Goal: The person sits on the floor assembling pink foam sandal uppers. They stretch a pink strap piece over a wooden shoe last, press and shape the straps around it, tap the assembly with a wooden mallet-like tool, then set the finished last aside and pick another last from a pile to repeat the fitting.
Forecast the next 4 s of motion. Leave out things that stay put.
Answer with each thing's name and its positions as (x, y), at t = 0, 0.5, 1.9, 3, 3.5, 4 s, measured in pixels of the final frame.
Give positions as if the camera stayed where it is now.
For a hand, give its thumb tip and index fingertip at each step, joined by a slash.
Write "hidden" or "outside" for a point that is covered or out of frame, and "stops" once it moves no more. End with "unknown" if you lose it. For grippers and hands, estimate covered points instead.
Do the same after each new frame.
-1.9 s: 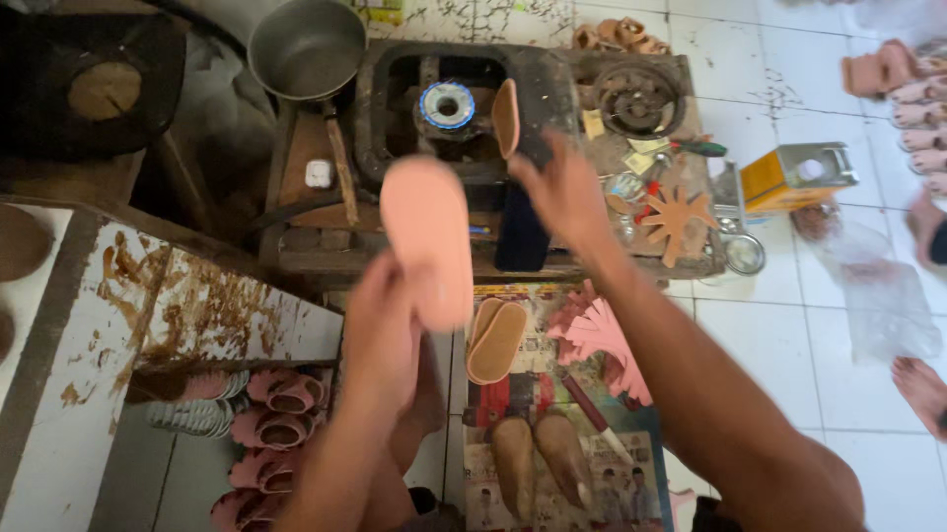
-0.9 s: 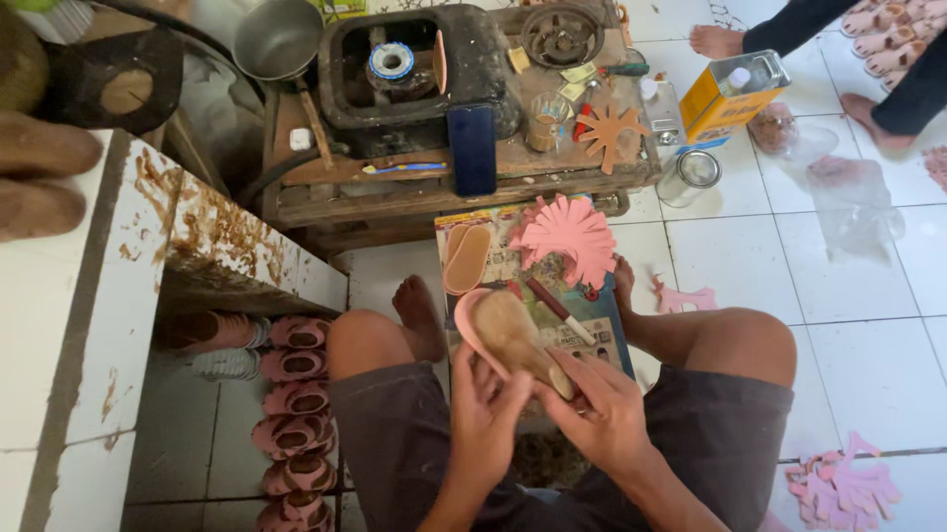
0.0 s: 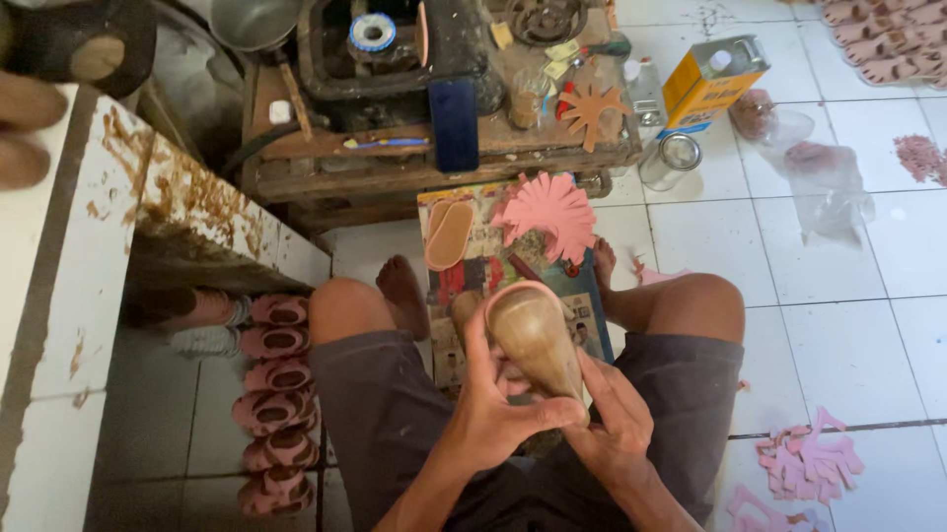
pink foam sole: (518, 337) (511, 335) (531, 348) (552, 288) (558, 228) (522, 222)
wooden shoe last: (539, 349) (524, 348) (546, 352) (562, 254) (558, 188) (501, 168)
pink fan-shaped strap upper: (549, 213) (549, 213) (549, 213) (543, 210) (549, 203) (605, 173)
left hand: (569, 409)/(505, 294) (560, 404)/(488, 302) (586, 425)/(520, 305) (576, 330)/(562, 257) (581, 261)/(583, 191) (519, 202)/(495, 182)
right hand: (547, 394)/(582, 350) (540, 395)/(570, 350) (551, 404)/(599, 366) (536, 211)/(538, 181) (555, 186)/(549, 184) (613, 169)/(602, 168)

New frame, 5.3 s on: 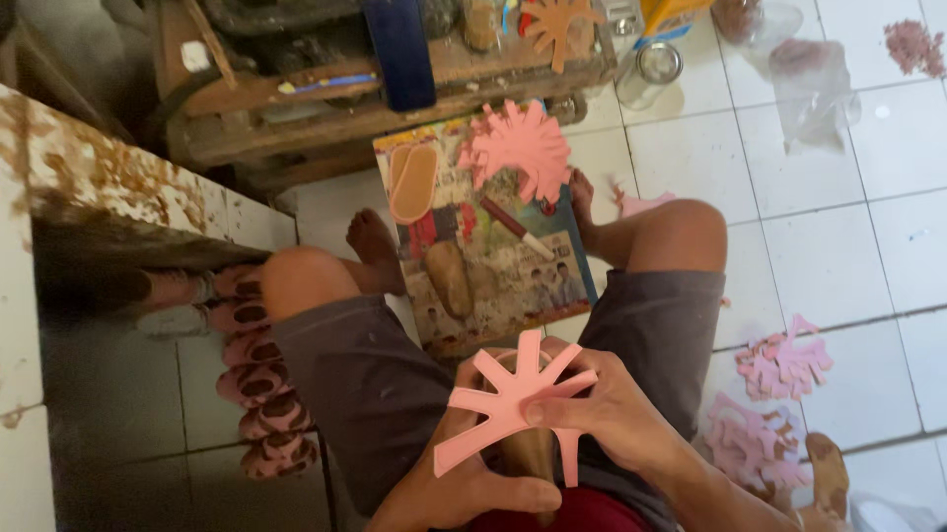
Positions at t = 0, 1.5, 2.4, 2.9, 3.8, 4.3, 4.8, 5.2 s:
pink foam sole: (518, 392) (539, 503) stops
wooden shoe last: (525, 429) outside outside stops
pink fan-shaped strap upper: (515, 402) (530, 477) (528, 479) (528, 478) (526, 480) (527, 487) stops
left hand: (552, 484)/(527, 343) (531, 526)/(525, 482) outside/(530, 489) (534, 531)/(529, 481) outside/(526, 486) outside/(521, 493) outside/(531, 495) outside/(531, 481)
right hand: (528, 410)/(513, 361) (552, 530)/(532, 492) outside/(527, 504) outside/(531, 495) outside/(527, 495) outside/(535, 447) outside/(551, 507) outside/(539, 494)

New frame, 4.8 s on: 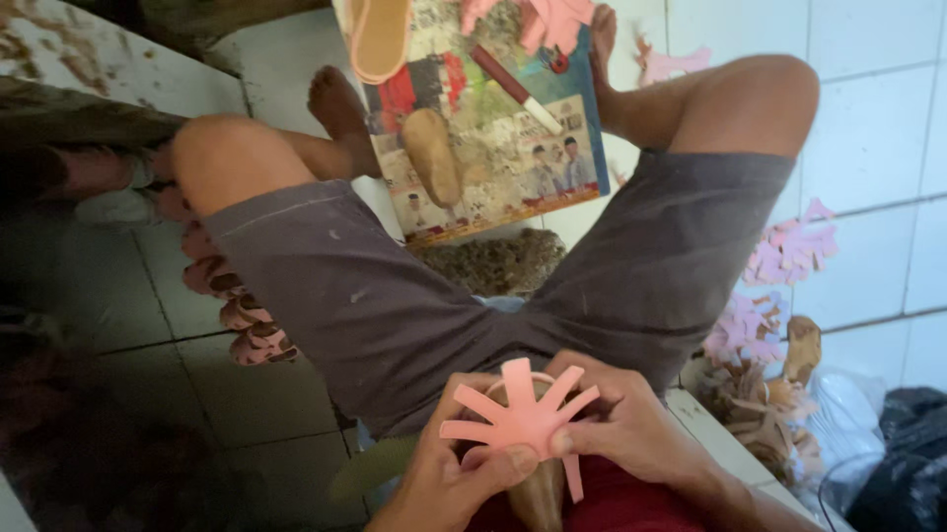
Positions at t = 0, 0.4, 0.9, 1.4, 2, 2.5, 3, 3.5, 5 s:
pink foam sole: (522, 414) (527, 414) (525, 413) (503, 435) (493, 445) (492, 446) (500, 445) (496, 457) (574, 429)
wooden shoe last: (531, 461) (532, 461) (533, 460) (515, 478) (500, 485) (497, 486) (502, 485) (496, 494) (570, 467)
pink fan-shaped strap upper: (522, 420) (527, 420) (523, 419) (491, 444) (480, 453) (481, 456) (481, 453) (467, 472) (589, 420)
left hand: (528, 446)/(519, 401) (523, 446)/(520, 385) (518, 443)/(513, 387) (485, 463)/(483, 401) (473, 449)/(471, 392) (481, 446)/(476, 390) (473, 433)/(470, 379) (486, 446)/(483, 389) (545, 437)/(532, 426)
right hand: (547, 440)/(540, 405) (545, 443)/(527, 395) (543, 451)/(521, 394) (549, 439)/(546, 433) (563, 448)/(556, 454) (577, 468)/(568, 474) (549, 440)/(537, 447) (524, 446)/(514, 446) (625, 432)/(576, 383)

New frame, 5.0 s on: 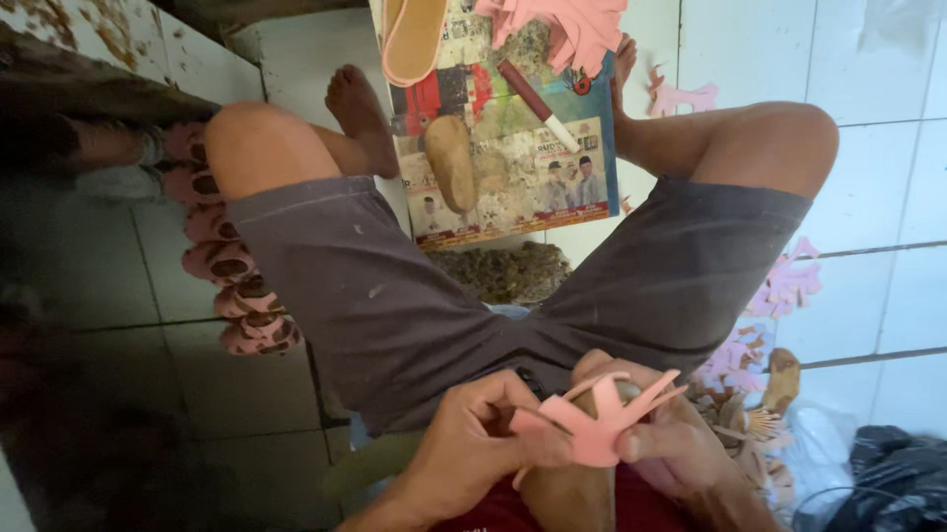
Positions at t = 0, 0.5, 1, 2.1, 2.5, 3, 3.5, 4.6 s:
pink foam sole: (580, 436) (550, 395) (565, 408) (612, 501) (600, 429) (553, 427) (555, 445) (559, 450)
wooden shoe last: (574, 473) (547, 425) (564, 442) (612, 505) (592, 463) (552, 460) (553, 473) (558, 477)
pink fan-shaped strap upper: (595, 429) (552, 368) (573, 385) (569, 504) (592, 449) (565, 431) (564, 453) (567, 455)
left hand: (553, 441)/(538, 431) (494, 369)/(518, 361) (511, 391)/(521, 392) (570, 493)/(608, 456) (564, 464)/(570, 376) (558, 437)/(547, 391) (562, 459)/(555, 408) (564, 469)/(557, 415)
right hand: (631, 442)/(581, 392) (572, 381)/(546, 338) (602, 401)/(584, 349) (730, 526)/(641, 494) (610, 479)/(592, 364) (595, 407)/(589, 386) (560, 390)/(591, 400) (563, 394)/(584, 408)

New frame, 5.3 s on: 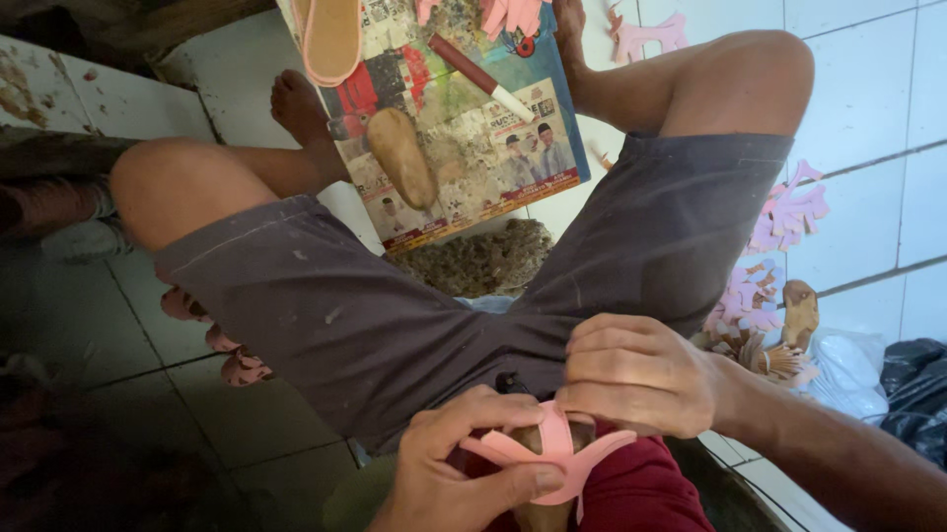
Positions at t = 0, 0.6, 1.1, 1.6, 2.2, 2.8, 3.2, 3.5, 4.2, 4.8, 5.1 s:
pink foam sole: (547, 451) (538, 440) (531, 432) (507, 431) (513, 450) (541, 421) (560, 418) (553, 436) (530, 427) (522, 439) (524, 450)
wooden shoe last: (546, 480) (547, 513) (533, 463) (514, 464) (520, 479) (541, 456) (558, 450) (549, 462) (531, 460) (526, 467) (527, 478)
pink fan-shaped strap upper: (558, 461) (564, 507) (538, 447) (507, 448) (517, 465) (552, 423) (564, 430) (564, 443) (533, 433) (529, 452) (529, 462)
left hand: (552, 480)/(539, 411) (517, 515)/(542, 487) (532, 464)/(514, 392) (482, 450)/(477, 398) (500, 479)/(494, 408) (544, 445)/(492, 352) (530, 473)/(519, 416) (506, 414)/(516, 422) (514, 462)/(507, 377) (505, 462)/(500, 409) (507, 471)/(500, 418)
right hand: (583, 421)/(567, 383) (608, 526)/(575, 491) (632, 384)/(559, 374) (549, 393)/(539, 394) (542, 414)/(481, 386) (558, 455)/(538, 396) (592, 444)/(561, 392) (615, 456)/(567, 404) (544, 460)/(525, 336) (552, 396)/(549, 399) (542, 403)/(545, 414)

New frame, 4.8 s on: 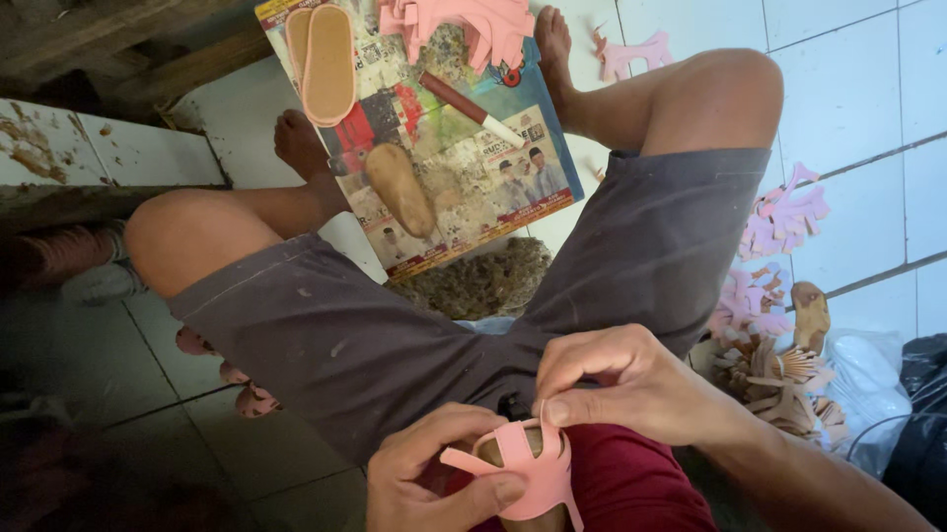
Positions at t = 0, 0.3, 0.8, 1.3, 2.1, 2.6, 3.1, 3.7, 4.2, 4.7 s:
pink foam sole: (525, 460) (528, 470) (547, 490) (535, 466) (544, 460) (515, 385) (475, 218) (427, 207) (425, 212) hidden
wooden shoe last: (531, 488) (533, 497) (545, 502) (524, 496) (535, 489) (521, 401) (479, 218) (431, 208) (430, 213) (478, 168)
pink fan-shaped strap upper: (533, 473) (535, 481) (553, 493) (523, 478) (536, 470) (519, 378) (487, 207) (440, 195) (437, 199) (484, 141)
pink branched heel strap: hidden hidden hidden hidden hidden hidden (704, 176) (704, 176) (712, 155) (829, 33)
left hand: (511, 484)/(503, 431) (513, 492)/(504, 440) (530, 504)/(529, 451) (503, 454)/(502, 453) (526, 443)/(533, 409) (518, 431)/(483, 322) (509, 240)/(457, 183) (459, 210)/(421, 167) (451, 194)/(421, 171) (527, 204)/(519, 205)
right hand: (552, 416)/(550, 419) (543, 424)/(547, 434) (577, 464)/(481, 352) (574, 481)/(536, 417) (576, 481)/(540, 369) (524, 388)/(515, 300) (746, 191)/(748, 173) (736, 127)/(774, 129) (756, 80)/(764, 82) (934, 74)/outside

